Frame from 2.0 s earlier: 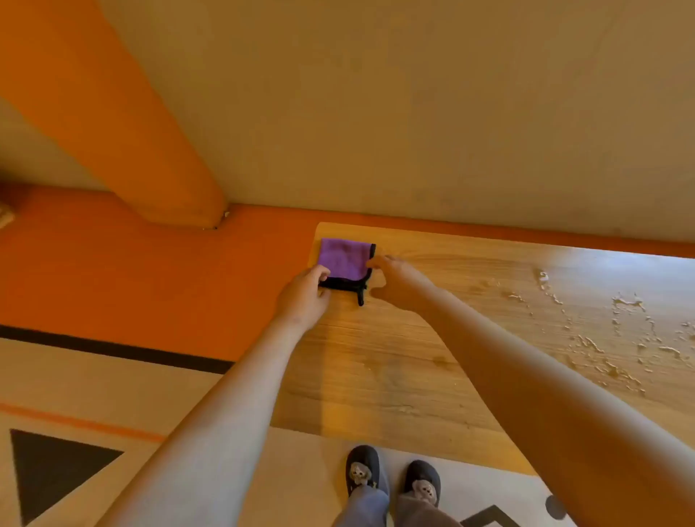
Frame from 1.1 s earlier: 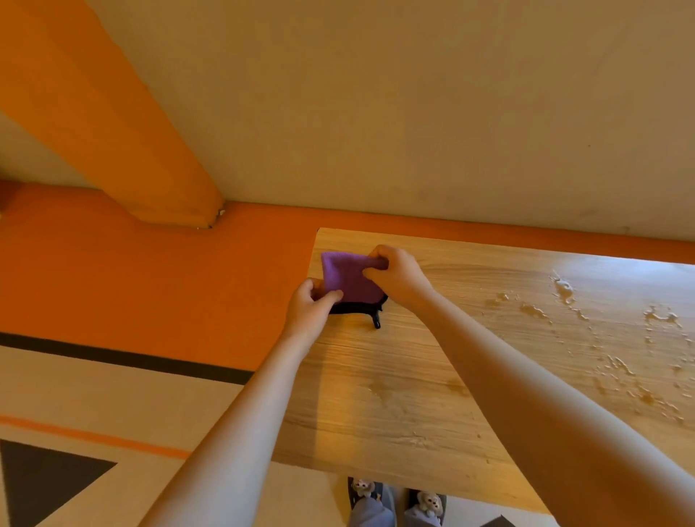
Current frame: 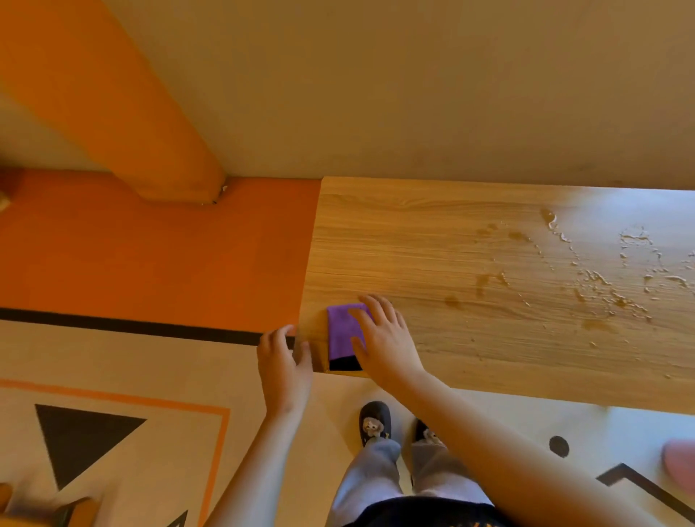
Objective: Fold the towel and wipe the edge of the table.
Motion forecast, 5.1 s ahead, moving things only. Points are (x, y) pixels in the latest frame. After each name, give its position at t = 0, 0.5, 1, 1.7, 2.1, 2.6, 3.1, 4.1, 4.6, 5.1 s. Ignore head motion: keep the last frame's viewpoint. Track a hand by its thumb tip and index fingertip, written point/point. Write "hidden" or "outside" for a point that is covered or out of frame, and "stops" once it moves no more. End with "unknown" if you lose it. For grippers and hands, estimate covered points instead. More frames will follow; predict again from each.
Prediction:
purple and black towel: (352, 337) (342, 349) (368, 295) (351, 283) (323, 261) (307, 299) (306, 313) (325, 197) (326, 205) (340, 187)
left hand: (303, 341)/(293, 327) (292, 329)/(303, 330) (284, 336)/(300, 343) (281, 337)/(300, 347) (278, 337)/(291, 341) (279, 360)/(300, 354) (288, 365)/(300, 356) (298, 292)/(311, 309) stops
right hand: (356, 338)/(353, 311) (316, 383)/(312, 346) (346, 308)/(346, 276) (329, 300)/(325, 270) (305, 281)/(296, 264) (292, 333)/(295, 332) (296, 356)/(302, 350) (307, 219)/(318, 223) (307, 234)/(315, 237) (311, 196)/(315, 199)

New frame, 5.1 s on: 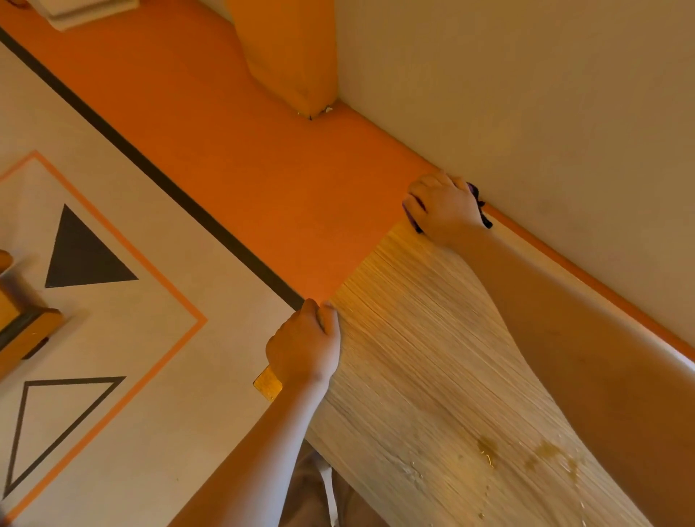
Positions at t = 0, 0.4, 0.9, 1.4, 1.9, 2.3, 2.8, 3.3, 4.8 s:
purple and black towel: (451, 205) (444, 201) (454, 194) (462, 203) (481, 170) (455, 202) (511, 243) (498, 226) (632, 325)
left hand: (320, 302)/(324, 328) (322, 302)/(324, 330) (322, 301)/(327, 329) (321, 299)/(328, 327) (324, 301)/(329, 324) (323, 300)/(327, 326) (319, 301)/(325, 323) (325, 298)/(324, 319) (516, 324)/(514, 302)
right hand: (408, 194)/(411, 198) (434, 195)/(448, 176) (404, 180)/(406, 180) (459, 199)/(469, 193) (499, 158)/(494, 168) (457, 181)/(455, 194) (514, 230)/(519, 237) (480, 214)/(496, 219) (620, 310)/(613, 308)

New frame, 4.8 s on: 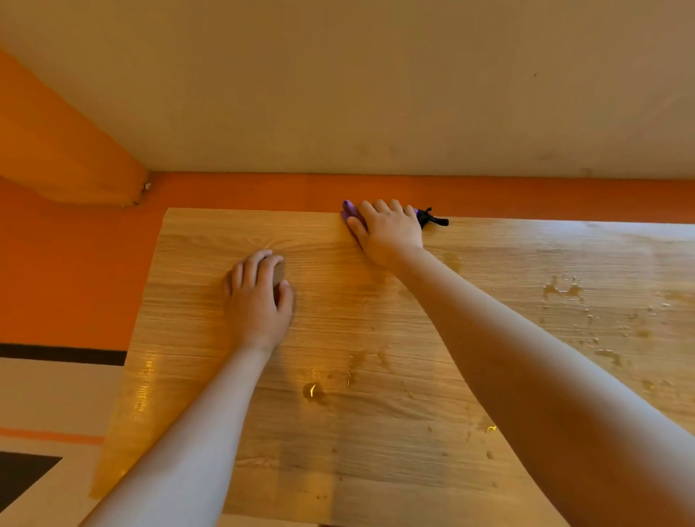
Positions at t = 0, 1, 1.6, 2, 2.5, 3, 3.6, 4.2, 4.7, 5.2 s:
purple and black towel: (375, 218) (470, 224) (527, 226) (616, 231) (610, 230) (563, 225) outside outside outside outside
left hand: (282, 281)/(280, 263) (283, 283)/(276, 266) (466, 207)/(462, 207) (469, 208)/(451, 233) (478, 211)/(460, 228) (483, 210)/(464, 227) (671, 213)/(646, 219) outside/(686, 229) outside/(688, 233) outside/(690, 235)
right hand: (352, 215)/(362, 214) (451, 215)/(455, 219) (511, 215)/(508, 222) (603, 219)/(598, 227) (598, 218)/(591, 223) (540, 215)/(535, 223) outside outside outside outside

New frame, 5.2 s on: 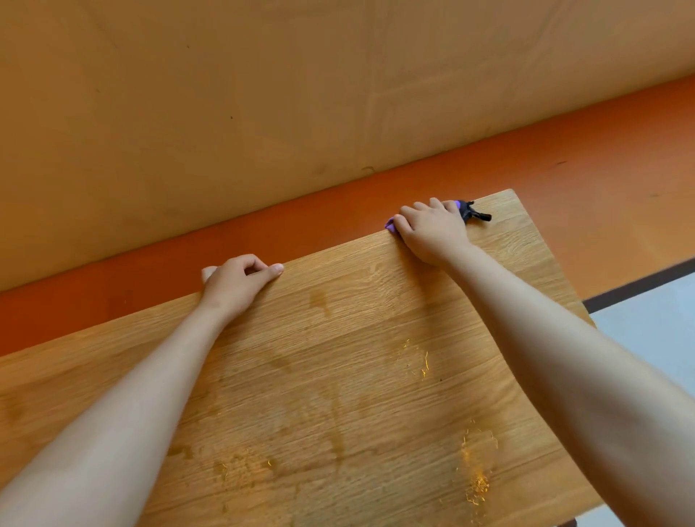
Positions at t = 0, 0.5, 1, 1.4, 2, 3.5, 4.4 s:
purple and black towel: (429, 218) (494, 201) (504, 199) (540, 193) (521, 215) (573, 298) (648, 428)
left hand: (281, 260)/(274, 277) (280, 258)/(276, 274) (362, 238)/(358, 248) (360, 235)/(357, 243) (359, 239)/(361, 249) (352, 240)/(357, 242) (355, 247)/(360, 252)
right hand: (398, 213)/(405, 225) (477, 186)/(482, 201) (515, 186)/(505, 206) (553, 181)/(549, 199) (523, 200)/(513, 218) (575, 289)/(551, 288) (652, 419)/(628, 413)

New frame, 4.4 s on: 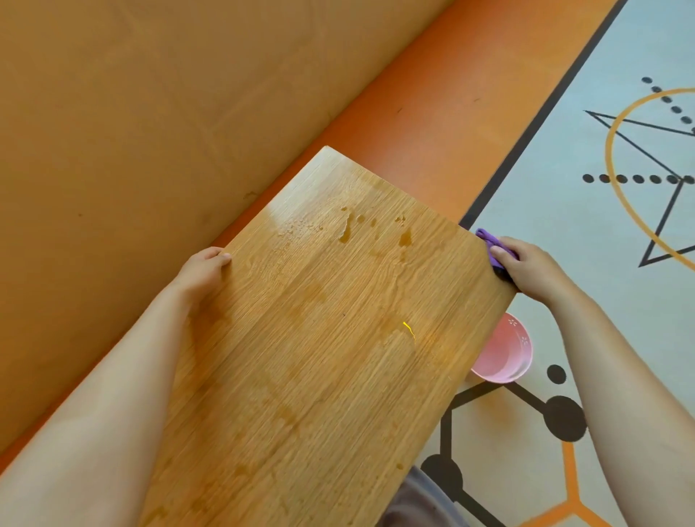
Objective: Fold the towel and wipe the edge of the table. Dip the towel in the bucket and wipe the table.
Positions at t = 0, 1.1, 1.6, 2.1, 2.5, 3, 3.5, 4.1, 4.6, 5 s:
purple and black towel: (496, 254) (476, 355) (489, 322) (433, 417) (391, 491) (387, 482) (388, 480) outside outside outside
left hand: (226, 255)/(236, 257) outside outside outside outside (390, 494)/(400, 474) (382, 485)/(386, 486) outside outside outside
right hand: (494, 247)/(482, 253) (480, 356)/(478, 347) (488, 328)/(497, 310) (426, 419)/(436, 396) (410, 476)/(400, 490) (398, 473)/(411, 486) (454, 359)/(454, 365) (456, 363)/(455, 372) stops

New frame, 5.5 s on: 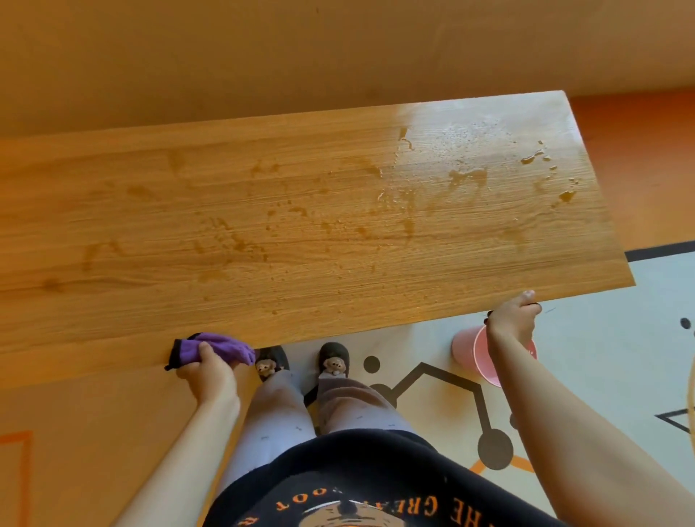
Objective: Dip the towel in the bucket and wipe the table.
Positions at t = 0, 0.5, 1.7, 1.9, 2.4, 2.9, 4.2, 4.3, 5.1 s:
purple and black towel: (211, 351) (234, 346) (148, 359) (89, 369) (130, 365) (88, 368) outside outside outside
left hand: (199, 346)/(202, 358) (220, 343)/(203, 368) (124, 360)/(117, 378) (58, 373)/(62, 391) (105, 365)/(99, 391) (60, 368)/(66, 385) outside outside outside
right hand: (537, 294)/(523, 309) (535, 292)/(522, 309) (275, 370)/(251, 334) (277, 371)/(251, 334) (276, 366)/(251, 335) (183, 374)/(151, 335) (147, 386)/(123, 340) (137, 389)/(121, 341) outside

